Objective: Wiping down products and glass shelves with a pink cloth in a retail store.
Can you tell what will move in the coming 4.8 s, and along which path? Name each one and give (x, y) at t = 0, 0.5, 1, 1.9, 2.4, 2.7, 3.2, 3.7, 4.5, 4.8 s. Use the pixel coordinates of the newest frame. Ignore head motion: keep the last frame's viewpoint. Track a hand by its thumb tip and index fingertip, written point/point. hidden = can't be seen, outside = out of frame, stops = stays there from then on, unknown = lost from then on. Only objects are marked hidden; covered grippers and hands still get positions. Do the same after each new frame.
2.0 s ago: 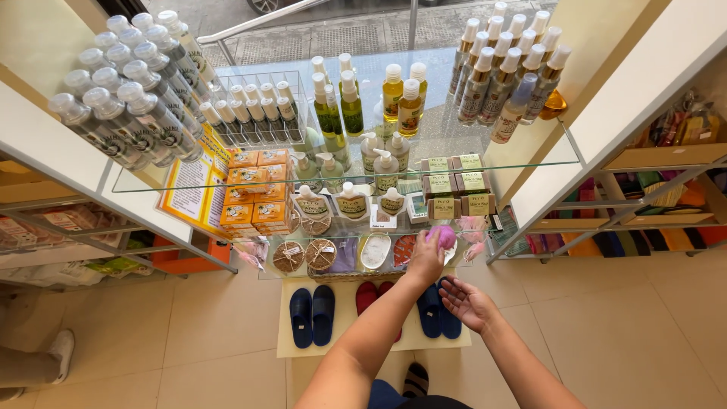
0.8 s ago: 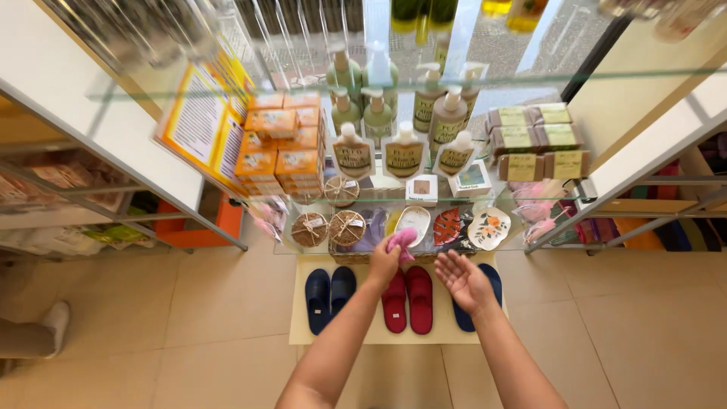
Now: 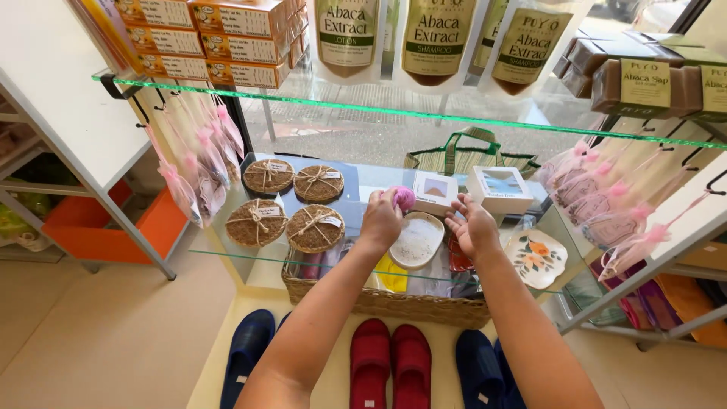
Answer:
pink cloth: (402, 199) (469, 192) (485, 193) (542, 202) hidden hidden hidden hidden hidden hidden
white trinket dish box with blue-green window: (500, 189) (500, 189) (510, 197) (580, 194) hidden hidden hidden hidden hidden hidden
left hand: (399, 204)/(395, 185) (464, 203)/(463, 185) (481, 205)/(472, 185) (528, 223)/(518, 201) unknown
right hand: (470, 194)/(460, 193) (537, 200)/(541, 188) (523, 198)/(522, 204) (607, 221)/(619, 225) unknown

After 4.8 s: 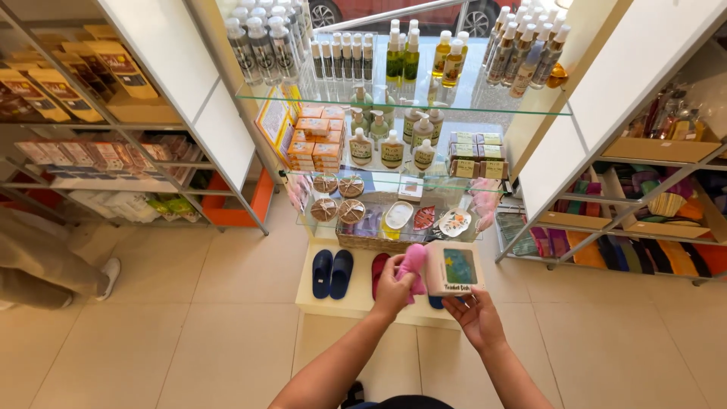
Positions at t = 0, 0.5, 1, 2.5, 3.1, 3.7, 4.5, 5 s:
pink cloth: (412, 262) (407, 253) (434, 264) (400, 258) (381, 260) (388, 256) (434, 225) (435, 200)
white trinket dish box with blue-green window: (454, 268) (433, 282) (417, 300) (446, 252) (415, 253) (432, 251) (452, 206) (449, 182)
left hand: (416, 274)/(411, 256) (399, 257)/(403, 247) (427, 258)/(434, 250) (390, 266)/(397, 256) (377, 255)/(380, 247) (384, 253)/(390, 247) (427, 225)/(433, 211) (431, 195)/(435, 185)
right hand: (476, 283)/(464, 281) (456, 291)/(452, 275) (434, 301)/(449, 277) (459, 268)/(444, 269) (428, 272)/(417, 274) (438, 271)/(436, 271) (462, 220)/(465, 220) (461, 189)/(461, 190)

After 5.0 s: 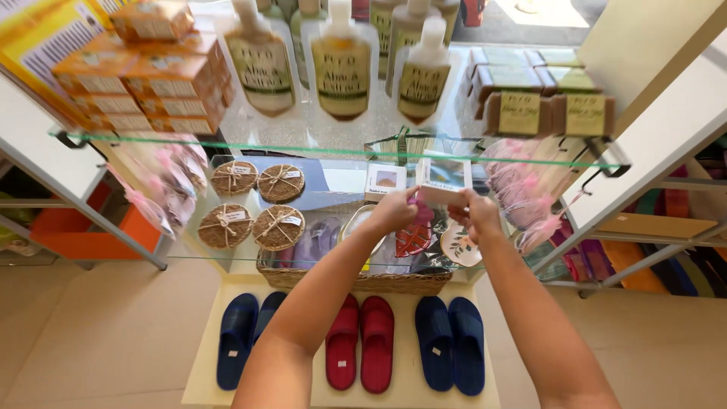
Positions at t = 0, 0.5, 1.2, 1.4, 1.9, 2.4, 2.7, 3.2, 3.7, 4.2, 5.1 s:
pink cloth: (419, 211) (423, 222) (421, 238) (407, 228) (376, 215) (381, 219) (406, 232) (428, 239) (395, 320) hidden hidden
white trinket dish box with blue-green window: (443, 178) (439, 186) (444, 203) (444, 206) (445, 213) (445, 213) (437, 206) (439, 201) (432, 205) stops
left hand: (413, 203)/(419, 183) (418, 204)/(418, 208) (417, 221)/(417, 223) (404, 212)/(410, 212) (362, 202)/(376, 206) (367, 204)/(379, 208) (395, 210)/(405, 217) (417, 220)/(422, 226) (387, 308)/(384, 295) unknown
right hand: (466, 190)/(464, 193) (456, 188)/(455, 194) (458, 209)/(457, 212) (458, 214)/(468, 214) (409, 222)/(404, 213) (415, 222)/(408, 215) (455, 206)/(456, 199) (463, 212)/(467, 205) (431, 293)/(415, 297) outside unknown

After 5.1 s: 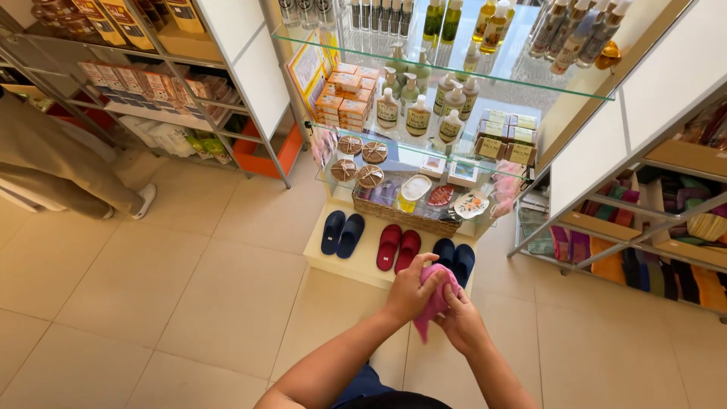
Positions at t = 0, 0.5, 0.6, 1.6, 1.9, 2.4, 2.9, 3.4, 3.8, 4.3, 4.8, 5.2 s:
pink cloth: (437, 293) (438, 266) (425, 243) (376, 151) (380, 149) (378, 118) (386, 121) (385, 137) (384, 121) (374, 120) (356, 120) (367, 116)
left hand: (441, 273)/(436, 258) (423, 244)/(427, 242) (408, 217)/(421, 218) (364, 141)/(368, 130) (373, 146)/(377, 126) (379, 123)/(375, 111) (389, 122)/(387, 113) (385, 137)/(386, 135) (388, 120)/(385, 112) (380, 125)/(375, 114) (361, 128)/(352, 110) (371, 122)/(365, 105)
right hand: (451, 286)/(441, 276) (459, 254)/(449, 248) (448, 231)/(438, 224) (389, 159)/(383, 159) (397, 156)/(391, 159) (405, 154)/(403, 152) (420, 150)/(420, 151) (420, 148)/(422, 147) (417, 154)/(417, 151) (412, 159)/(415, 156) (389, 145)/(390, 141) (400, 143)/(403, 140)

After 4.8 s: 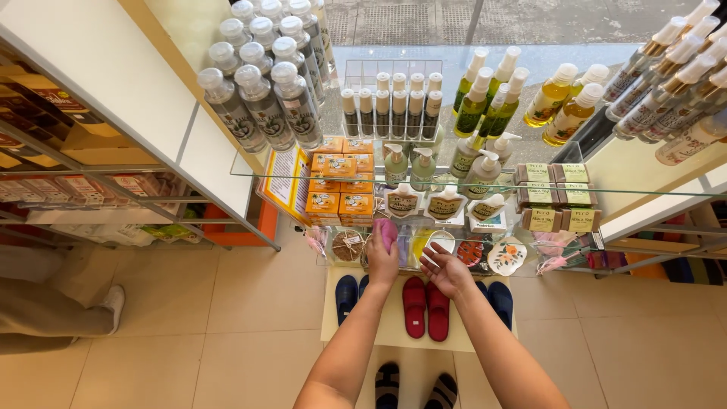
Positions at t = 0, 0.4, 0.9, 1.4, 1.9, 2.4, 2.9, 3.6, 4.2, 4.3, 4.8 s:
pink cloth: (387, 233) (399, 223) (460, 227) (528, 231) (560, 226) (594, 233) (614, 249) (577, 197) (553, 163) (555, 157) (582, 164)
left hand: (396, 242)/(378, 220) (406, 231)/(392, 208) (464, 238)/(450, 213) (533, 241)/(519, 215) (564, 237)/(551, 214) (600, 244)/(586, 219) (613, 262)/(616, 240) (581, 219)/(570, 177) (566, 176)/(550, 140) (572, 169)/(553, 134) (588, 177)/(583, 143)
right hand: (435, 253)/(431, 243) (449, 248)/(448, 238) (512, 253)/(510, 242) (567, 247)/(560, 237) (582, 244)/(576, 234) (599, 244)/(593, 233) (594, 259)/(586, 248) (580, 246)/(570, 243) (568, 204)/(562, 182) (576, 200)/(572, 179) (579, 191)/(568, 168)

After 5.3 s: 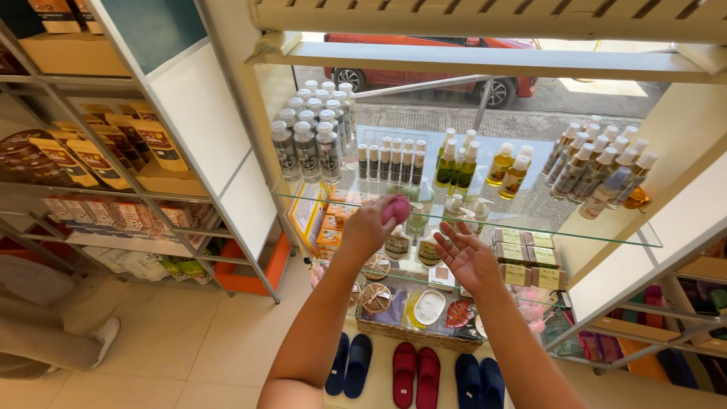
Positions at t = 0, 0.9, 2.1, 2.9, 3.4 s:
pink cloth: (396, 209) (334, 198) (538, 228) (613, 229) (709, 259)
left hand: (397, 219)/(394, 195) (340, 203)/(330, 184) (545, 234)/(533, 211) (623, 237)/(606, 215) (719, 263)/(695, 244)
right hand: (461, 236)/(458, 221) (420, 230)/(416, 217) (576, 252)/(564, 233) (661, 269)/(644, 248) (686, 277)/(670, 262)

